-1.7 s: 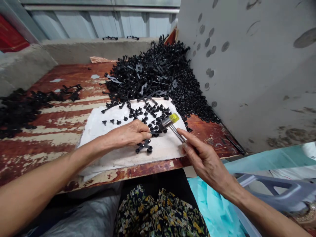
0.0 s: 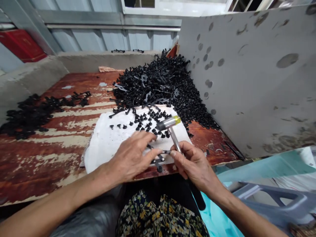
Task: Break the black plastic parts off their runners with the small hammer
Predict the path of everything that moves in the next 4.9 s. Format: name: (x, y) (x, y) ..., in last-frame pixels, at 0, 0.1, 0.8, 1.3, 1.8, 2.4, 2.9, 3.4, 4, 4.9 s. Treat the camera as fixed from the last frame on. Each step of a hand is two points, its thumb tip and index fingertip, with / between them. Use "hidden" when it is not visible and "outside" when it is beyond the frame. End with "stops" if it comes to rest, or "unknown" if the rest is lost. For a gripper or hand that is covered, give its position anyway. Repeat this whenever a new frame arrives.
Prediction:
small hammer with yellow and black head: (178, 146) (185, 143) (177, 145) (181, 144) (182, 144) (182, 145) (181, 145) (181, 145) (181, 145) (157, 137)
black plastic lattice piece: (159, 155) (159, 149) (148, 143) (152, 140) (147, 142) (140, 142) (138, 145) (138, 145) stops
left hand: (157, 149)/(154, 149) (151, 142)/(147, 144) (154, 140)/(148, 146) (154, 137)/(150, 145) (148, 137)/(143, 147) (143, 139)/(139, 147) (142, 140)/(132, 151) (143, 141)/(131, 152) (140, 143)/(130, 151) (142, 145)/(129, 150)
right hand: (169, 149)/(171, 153) (173, 147)/(176, 151) (176, 147)/(173, 150) (180, 145)/(178, 147) (180, 146)/(176, 146) (180, 145)/(177, 147) (179, 146)/(178, 148) (180, 147)/(177, 148) (180, 147)/(175, 146) (172, 150)/(154, 133)

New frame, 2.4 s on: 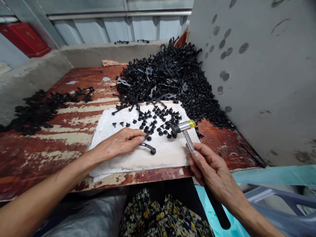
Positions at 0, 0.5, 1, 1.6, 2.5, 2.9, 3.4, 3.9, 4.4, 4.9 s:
small hammer with yellow and black head: (192, 148) (191, 148) (191, 148) (190, 148) (163, 138) (175, 138) (172, 138) (184, 145) (177, 150) (192, 144)
black plastic lattice piece: (144, 142) (141, 145) (141, 146) (142, 147) (140, 147) (141, 147) (146, 155) (157, 152) (152, 153) (155, 142)
left hand: (147, 140)/(143, 147) (146, 141)/(135, 152) (147, 142)/(134, 153) (144, 143)/(133, 151) (146, 146)/(132, 151) (146, 146)/(132, 151) (151, 151)/(137, 157) (158, 149)/(152, 153) (160, 142)/(155, 149) (157, 133)/(157, 141)
right hand: (190, 149)/(185, 150) (190, 150)/(186, 150) (190, 151)/(185, 150) (189, 151)/(183, 148) (180, 153)/(160, 134) (180, 153)/(163, 132) (163, 145)/(161, 139) (171, 148)/(176, 153) (167, 156)/(170, 163) (185, 146)/(184, 152)

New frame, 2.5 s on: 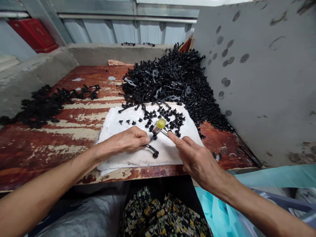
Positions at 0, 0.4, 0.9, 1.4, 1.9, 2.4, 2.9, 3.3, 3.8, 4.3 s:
small hammer with yellow and black head: (170, 136) (182, 136) (179, 136) (191, 143) (183, 147) (197, 142) stops
black plastic lattice piece: (147, 144) (148, 144) (154, 151) (165, 148) (160, 149) (162, 140) (150, 139) (149, 136) (148, 142) (156, 149)
left hand: (153, 143)/(139, 147) (153, 143)/(139, 147) (159, 147)/(145, 152) (168, 145)/(159, 150) (168, 139)/(163, 146) (163, 132)/(164, 139) (156, 131)/(150, 138) (151, 129)/(149, 135) (151, 135)/(147, 143) (159, 142)/(154, 149)
right hand: (186, 151)/(168, 132) (185, 151)/(170, 130) (171, 142)/(168, 137) (179, 145)/(182, 150) (175, 153)/(176, 159) (191, 143)/(189, 151) (190, 144)/(188, 151) stops

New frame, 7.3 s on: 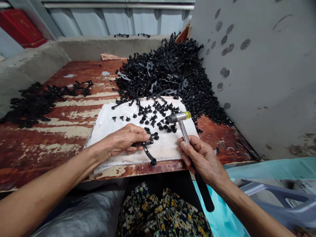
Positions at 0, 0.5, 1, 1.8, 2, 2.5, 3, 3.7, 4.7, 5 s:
left hand: (151, 137)/(145, 143) (151, 137)/(146, 143) (154, 138)/(144, 143) (152, 139)/(146, 144) (151, 138)/(146, 144) (151, 138)/(146, 144) (152, 140)/(145, 144) (152, 142)/(145, 147) (107, 94)/(110, 95) (100, 85)/(99, 84)
right hand: (181, 140)/(178, 145) (181, 141)/(178, 146) (181, 140)/(179, 146) (180, 141)/(178, 146) (180, 142)/(179, 147) (184, 144)/(174, 131) (193, 153)/(176, 130) (189, 155)/(178, 135) (181, 148)/(178, 136) (183, 146)/(180, 140)

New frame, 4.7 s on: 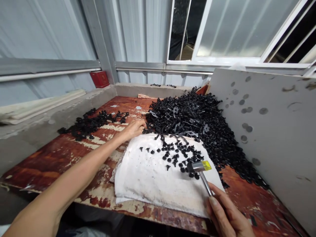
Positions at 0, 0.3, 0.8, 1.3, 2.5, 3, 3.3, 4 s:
small hammer with yellow and black head: (208, 190) (211, 192) (225, 207) (215, 216) (208, 214) stops
black plastic lattice piece: hidden (143, 125) (192, 194) (191, 221) (183, 208) (165, 172) (163, 170) (158, 164)
left hand: (142, 128)/(144, 129) (143, 123)/(142, 122) (193, 204)/(177, 196) (185, 224)/(190, 217) (186, 207)/(176, 215) (172, 174)/(167, 179) unknown
right hand: (207, 201)/(202, 184) (210, 199)/(204, 189) (212, 202)/(206, 204) (203, 212)/(198, 212) (200, 216)/(193, 207) (204, 212)/(196, 206) stops

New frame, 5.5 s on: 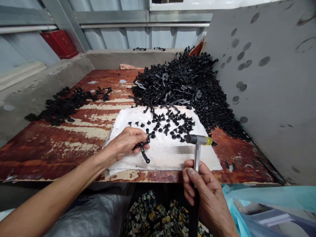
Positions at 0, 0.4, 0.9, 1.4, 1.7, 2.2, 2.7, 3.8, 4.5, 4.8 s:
small hammer with yellow and black head: (197, 167) (197, 167) (196, 167) (192, 157) (175, 139) (165, 136) (174, 134) (167, 138) (178, 136) (182, 141)
black plastic lattice piece: (143, 144) (143, 144) (143, 143) (141, 141) (141, 141) (141, 141) (141, 141) (149, 159) (145, 134) (145, 132)
left hand: (152, 138)/(146, 141) (150, 137)/(147, 142) (148, 136)/(147, 142) (146, 136)/(145, 140) (146, 137)/(144, 140) (144, 137)/(143, 140) (146, 138)/(143, 141) (154, 152)/(150, 158) (153, 130)/(145, 131) (151, 125)/(148, 128)
right hand: (187, 167)/(184, 164) (186, 167)/(185, 165) (186, 166)/(184, 164) (189, 162)/(184, 146) (182, 151)/(169, 131) (181, 146)/(164, 129) (182, 147)/(165, 129) (160, 145)/(161, 147) (170, 138)/(170, 140) (176, 143)/(175, 141)

